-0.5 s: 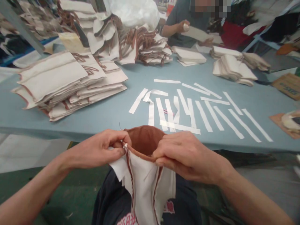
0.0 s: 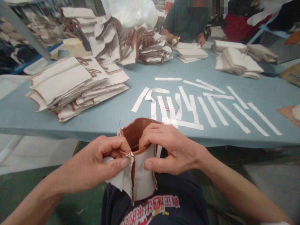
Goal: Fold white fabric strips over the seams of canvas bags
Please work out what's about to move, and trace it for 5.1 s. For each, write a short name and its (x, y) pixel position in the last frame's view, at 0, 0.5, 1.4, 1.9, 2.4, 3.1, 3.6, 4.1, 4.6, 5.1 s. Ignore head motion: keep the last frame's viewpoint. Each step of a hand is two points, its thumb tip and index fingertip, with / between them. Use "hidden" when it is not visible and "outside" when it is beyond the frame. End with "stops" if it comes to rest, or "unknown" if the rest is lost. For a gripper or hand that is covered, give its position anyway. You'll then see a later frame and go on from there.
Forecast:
cream canvas bag with brown lining: (138, 164) (132, 169) (141, 168) (146, 166) (146, 166) (145, 165) (140, 172) (141, 167) (144, 178) (146, 174)
white fabric strip: (114, 175) (113, 170) (122, 164) (125, 166) (125, 161) (123, 164) (116, 156) (115, 159) (114, 161) (114, 162)
left hand: (132, 160)/(126, 167) (131, 156)/(127, 161) (139, 150)/(130, 153) (141, 151)/(134, 155) (140, 151)/(138, 151) (142, 149)/(137, 153) (126, 148)/(124, 158) (127, 153)/(125, 159) (122, 154)/(128, 160) (121, 153)/(123, 162)
right hand: (138, 167)/(142, 156) (132, 157)/(132, 158) (141, 147)/(142, 148) (147, 144)/(144, 147) (146, 146)/(145, 149) (145, 146)/(143, 149) (137, 154)/(134, 152) (136, 156)/(138, 156) (140, 159)/(145, 161) (139, 157)/(137, 158)

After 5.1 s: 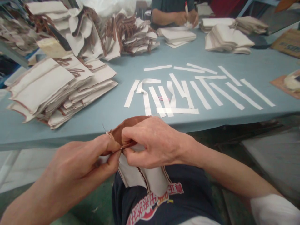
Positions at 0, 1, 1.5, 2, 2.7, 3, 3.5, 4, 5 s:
cream canvas bag with brown lining: (141, 165) (148, 154) (141, 153) (142, 159) (144, 166) (144, 165) (141, 166) (132, 203) (145, 177)
white fabric strip: (104, 159) (113, 142) (109, 150) (118, 157) (128, 165) (123, 165) (114, 165) (74, 190) (104, 175)
left hand: (110, 149)/(115, 158) (121, 158)/(140, 141) (130, 157)/(137, 138) (121, 151)/(131, 137) (132, 149)/(134, 152) (136, 151)/(135, 150) (106, 151)/(113, 142) (93, 164)/(112, 159) unknown
right hand: (132, 150)/(130, 151) (143, 143)/(144, 145) (145, 143)/(143, 143) (144, 151)/(141, 152) (140, 145)/(135, 147) (131, 156)/(142, 152) (154, 176)/(172, 174) unknown

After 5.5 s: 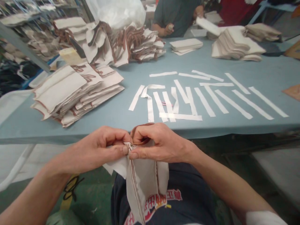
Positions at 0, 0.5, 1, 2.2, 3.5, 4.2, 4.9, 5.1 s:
cream canvas bag with brown lining: (145, 175) (148, 171) (150, 162) (155, 161) (153, 161) stops
white fabric strip: (117, 166) (121, 168) (130, 160) (141, 157) (131, 157) (129, 167) (131, 164) (132, 165)
left hand: (134, 153)/(124, 158) (138, 153)/(127, 158) (147, 148)/(136, 153) (155, 152)/(143, 153) (148, 149)/(142, 149) (150, 153)/(141, 152) (151, 152)/(145, 152) (152, 155)/(144, 153)
right hand: (125, 157)/(144, 147) (130, 157)/(143, 151) (140, 148)/(149, 147) (154, 144)/(161, 143) (145, 143)/(155, 142) (148, 147)/(154, 144) (149, 144)/(155, 145) (148, 145)/(154, 144)

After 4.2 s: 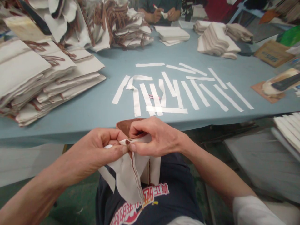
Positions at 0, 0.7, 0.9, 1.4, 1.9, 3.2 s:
white fabric strip: (108, 172) (110, 169) (110, 169) (110, 170) (113, 170) (124, 162)
left hand: (133, 153)/(124, 152) (135, 152)/(128, 152) (135, 155)/(127, 153) (132, 153)/(121, 154) (134, 150)/(126, 156) (148, 156)/(138, 163)
right hand: (130, 146)/(138, 142) (133, 142)/(139, 143) (131, 143)/(139, 142) (127, 147)/(133, 141) (130, 149)/(135, 144) (144, 148)/(143, 155)

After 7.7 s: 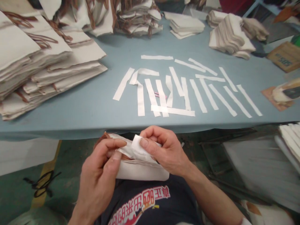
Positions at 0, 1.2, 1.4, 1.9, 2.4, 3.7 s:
cream canvas bag with brown lining: (136, 162) (134, 156) (129, 161) (136, 154) (127, 152) (123, 145)
white fabric strip: (141, 149) (141, 151) (134, 155) (141, 164) (134, 155) (134, 147)
left hand: (120, 148)/(123, 145) (131, 152)/(122, 151) (124, 157)/(120, 163) (124, 147)/(122, 162) (123, 143)/(126, 157) (126, 147)/(126, 149)
right hand: (131, 143)/(139, 146) (137, 147)/(142, 151) (131, 152)/(137, 157) (135, 159)/(142, 165) (126, 148)/(133, 151) (124, 142)/(130, 144)

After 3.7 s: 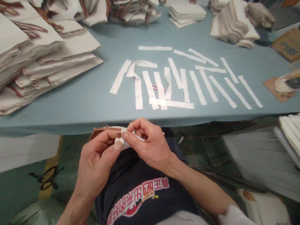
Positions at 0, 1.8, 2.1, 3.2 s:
cream canvas bag with brown lining: (120, 136) (119, 146) (119, 147) (119, 152)
white fabric strip: (131, 139) (128, 151) (124, 149) (130, 158)
left hand: (123, 138)/(123, 141) (115, 134)/(120, 147) (120, 138)/(121, 143) (119, 139)/(121, 147)
right hand: (120, 133)/(127, 136) (114, 142)/(127, 144) (120, 143)/(129, 145) (111, 148)/(124, 151)

